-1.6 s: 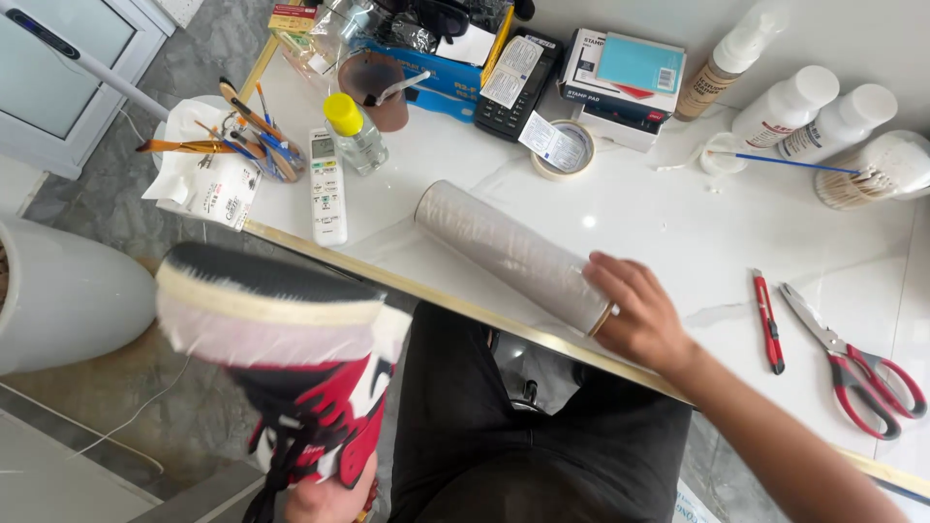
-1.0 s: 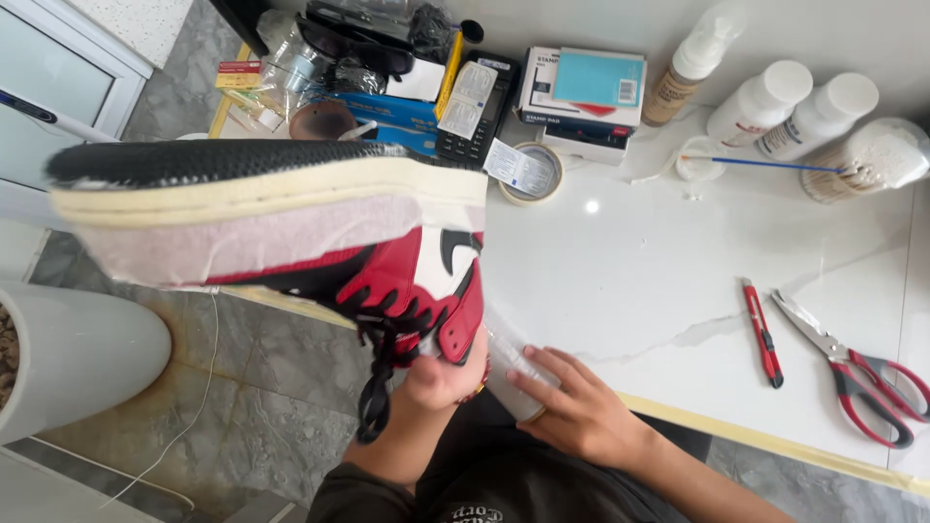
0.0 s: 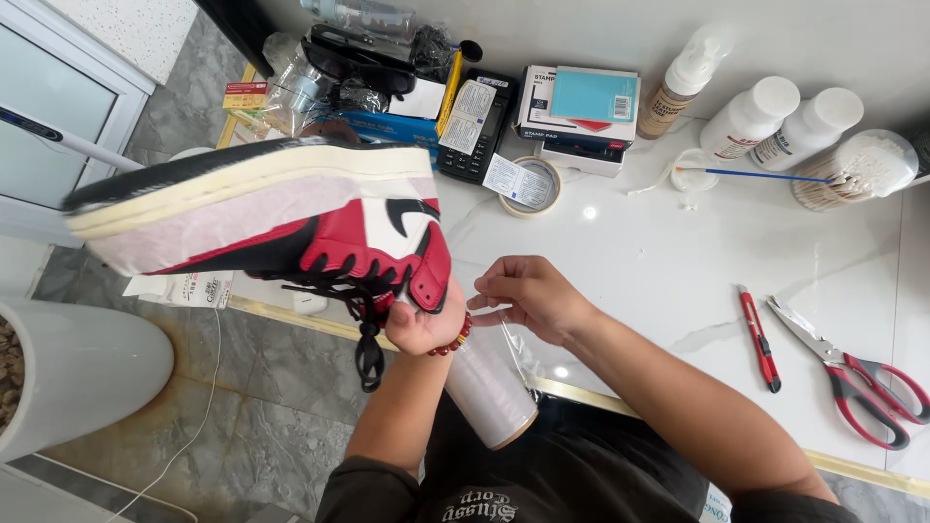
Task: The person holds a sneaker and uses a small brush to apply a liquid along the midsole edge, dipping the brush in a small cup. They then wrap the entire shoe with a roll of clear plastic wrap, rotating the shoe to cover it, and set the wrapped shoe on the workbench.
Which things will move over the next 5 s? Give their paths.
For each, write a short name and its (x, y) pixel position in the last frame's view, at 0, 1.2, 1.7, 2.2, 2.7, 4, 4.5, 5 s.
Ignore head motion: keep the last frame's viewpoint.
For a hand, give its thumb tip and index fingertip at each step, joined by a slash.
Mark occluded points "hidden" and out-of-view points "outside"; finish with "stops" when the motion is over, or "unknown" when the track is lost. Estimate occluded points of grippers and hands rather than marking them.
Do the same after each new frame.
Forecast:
red, black and white sneaker: (291, 225) (176, 179) (147, 189) (127, 216) (43, 298) (702, 110) (624, 101) (643, 87)
roll of clear plastic wrap: (487, 381) (468, 300) (447, 292) (478, 317) (467, 279) hidden hidden hidden
left hand: (397, 308)/(397, 247) (250, 318)/(244, 215) (238, 341)/(226, 230) (257, 352)/(243, 253) (171, 411)/(147, 326) (745, 233)/(730, 188) (638, 152)/(656, 142) (632, 115)/(666, 121)
right hand: (483, 282)/(481, 288) (557, 335)/(568, 347) (529, 280)/(540, 287) (606, 286)/(614, 293) (369, 219)/(404, 225) (897, 439)/(893, 443) outside (879, 409)/(881, 409)

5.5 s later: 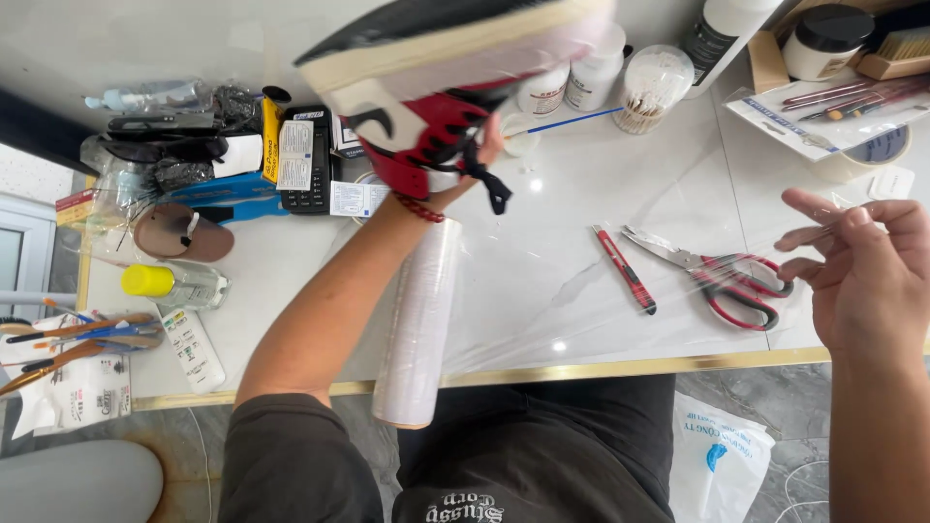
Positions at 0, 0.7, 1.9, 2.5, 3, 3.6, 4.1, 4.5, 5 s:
red, black and white sneaker: (443, 87) (206, 125) (331, 96) (290, 101) (373, 170) (594, 228) (616, 281) (585, 288) (574, 301)
roll of clear plastic wrap: (417, 320) (428, 324) (415, 307) (401, 306) (416, 302) stops
left hand: (467, 117)/(458, 104) (353, 137)/(331, 113) (433, 186)/(410, 145) (390, 186)/(367, 148) (351, 318)/(376, 220) (521, 367)/(544, 279) (593, 367)/(591, 340) (573, 356)/(572, 339) (582, 372)/(568, 345)
right hand: (849, 217)/(855, 217) (887, 147)/(758, 175) (800, 235)/(790, 242) (842, 231)/(836, 242) (862, 230)/(858, 238) (853, 247)/(850, 253) (849, 256)/(846, 263) (844, 279)/(844, 286) (829, 279)/(827, 289)

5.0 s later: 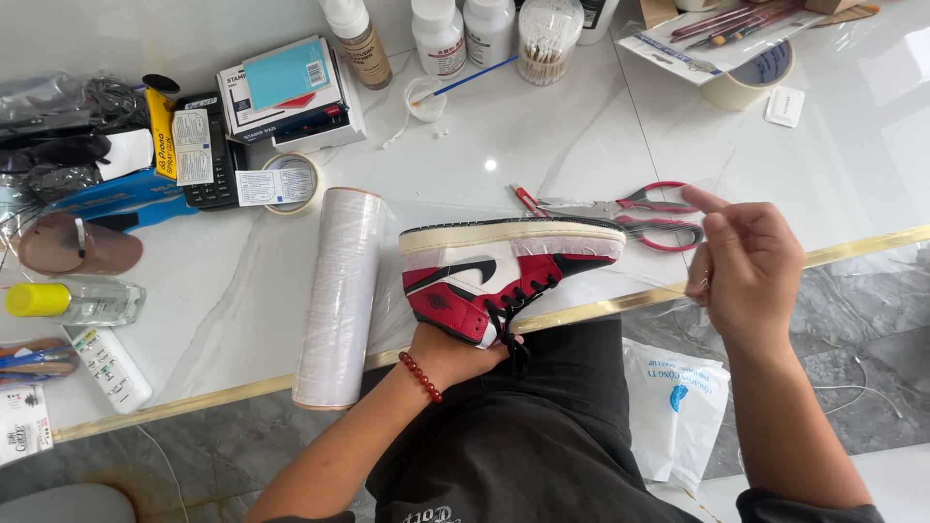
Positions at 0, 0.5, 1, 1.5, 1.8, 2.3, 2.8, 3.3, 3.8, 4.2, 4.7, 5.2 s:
red, black and white sneaker: (501, 273) (501, 280) (491, 279) (494, 272) (499, 272) (504, 276) (519, 265) (518, 267) (523, 262) (564, 249) (564, 249) (500, 286)
roll of clear plastic wrap: (340, 298) (340, 298) (340, 298) (340, 298) (340, 298) (340, 298) (337, 299) (285, 299) (384, 256) (450, 236) (534, 224) (563, 223)
left hand: (518, 341)/(504, 318) (515, 352)/(504, 313) (519, 349)/(510, 310) (521, 344)/(503, 320) (510, 348)/(499, 331) (331, 339)/(296, 313) (364, 301)/(320, 270) (262, 293)/(308, 283) (346, 245)/(400, 231) (422, 227)/(412, 195) (403, 242)/(393, 234) (423, 261)/(416, 253)
right hand: (722, 212)/(721, 221) (596, 223)/(604, 220) (528, 286)/(533, 263) (738, 295)/(754, 270) (726, 286)/(725, 265) (727, 265)/(726, 245) (433, 335)/(425, 290) (432, 336)/(430, 296) (445, 324)/(434, 289) (480, 269)/(470, 226) (544, 263)/(529, 228) (583, 262)/(559, 235)

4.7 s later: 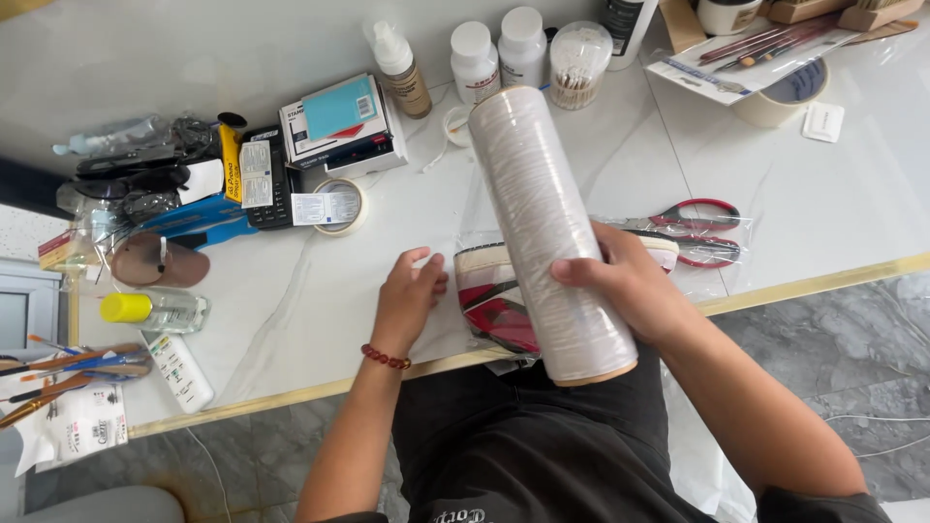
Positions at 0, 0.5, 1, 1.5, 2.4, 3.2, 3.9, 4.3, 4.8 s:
red, black and white sneaker: (523, 291) (521, 295) (524, 294) (528, 292) (532, 280) (531, 267) (539, 269) (533, 268) (528, 269)
roll of clear plastic wrap: (552, 237) (582, 237) (590, 235) (608, 238) (684, 238) (747, 207) (732, 200) (709, 231) (689, 204)
left hand: (437, 257)/(428, 250) (454, 274)/(449, 269) (490, 284)/(469, 276) (482, 277)/(480, 272) (469, 275)/(468, 258) (473, 275)/(466, 264) (472, 277)/(466, 265) (448, 283)/(447, 270) (450, 286)/(448, 267)
right hand: (560, 272)/(550, 242) (599, 272)/(580, 250) (607, 273)/(592, 246) (620, 283)/(606, 247) (693, 280)/(706, 217) (710, 270)/(803, 168) (696, 263)/(739, 195) (651, 355)/(663, 347) (719, 258)/(755, 223)

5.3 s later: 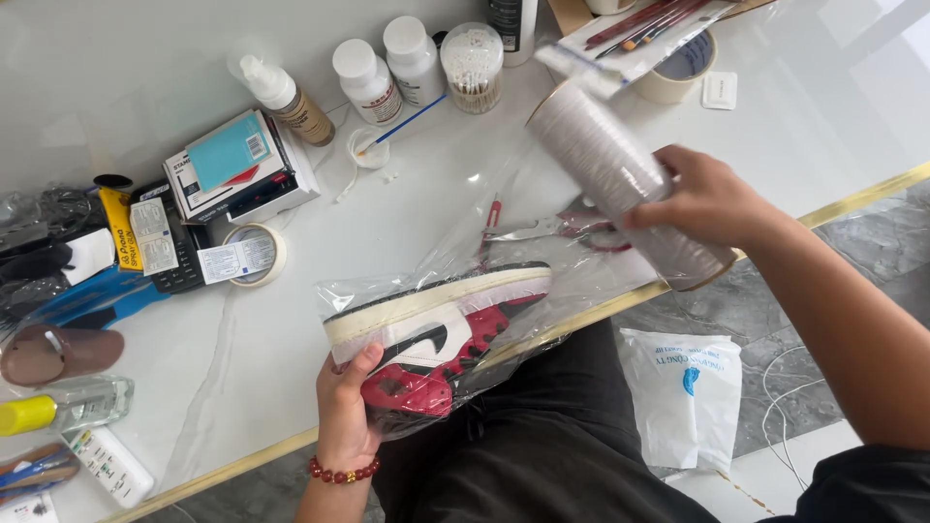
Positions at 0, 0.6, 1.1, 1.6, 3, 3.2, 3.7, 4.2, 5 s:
red, black and white sneaker: (432, 331) (315, 358) hidden hidden (348, 331) (371, 336) (369, 324) (412, 322) (472, 284)
roll of clear plastic wrap: (629, 185) (723, 189) outside (803, 111) (423, 372) (368, 332) (333, 347) stops
left hand: (373, 344)/(375, 320) (271, 424)/(198, 349) unknown
right hand: (635, 229)/(649, 176) (680, 251)/(699, 170) (821, 261)/(812, 144) (762, 194)/(631, 56) (401, 281)/(382, 243) (413, 315)/(395, 300) (513, 182)/(464, 199) (480, 191)/(490, 199) (548, 172)/(546, 181)

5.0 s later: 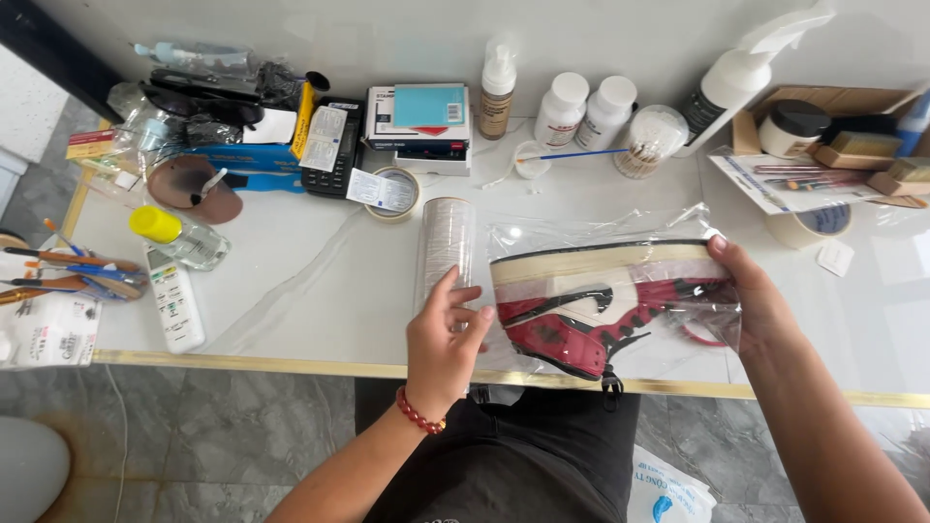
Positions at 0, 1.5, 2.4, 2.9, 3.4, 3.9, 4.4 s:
red, black and white sneaker: (603, 301) (566, 313) (516, 309) (449, 312) (471, 321) stops
roll of clear plastic wrap: (446, 283) (316, 326) (480, 270) (497, 281) (550, 274) (575, 289) (611, 292)
left hand: (494, 311)/(469, 275) (290, 360)/(342, 296) (499, 299)/(447, 238) (428, 299)/(426, 259) (400, 270)/(432, 278) (410, 280)/(436, 286) (417, 298)/(431, 282)
right hand: (719, 241)/(695, 250) (661, 264)/(640, 262) (540, 287)/(565, 284) (492, 267)/(513, 269) (565, 242)/(548, 249) (579, 257)/(563, 261) (595, 274)/(610, 246)

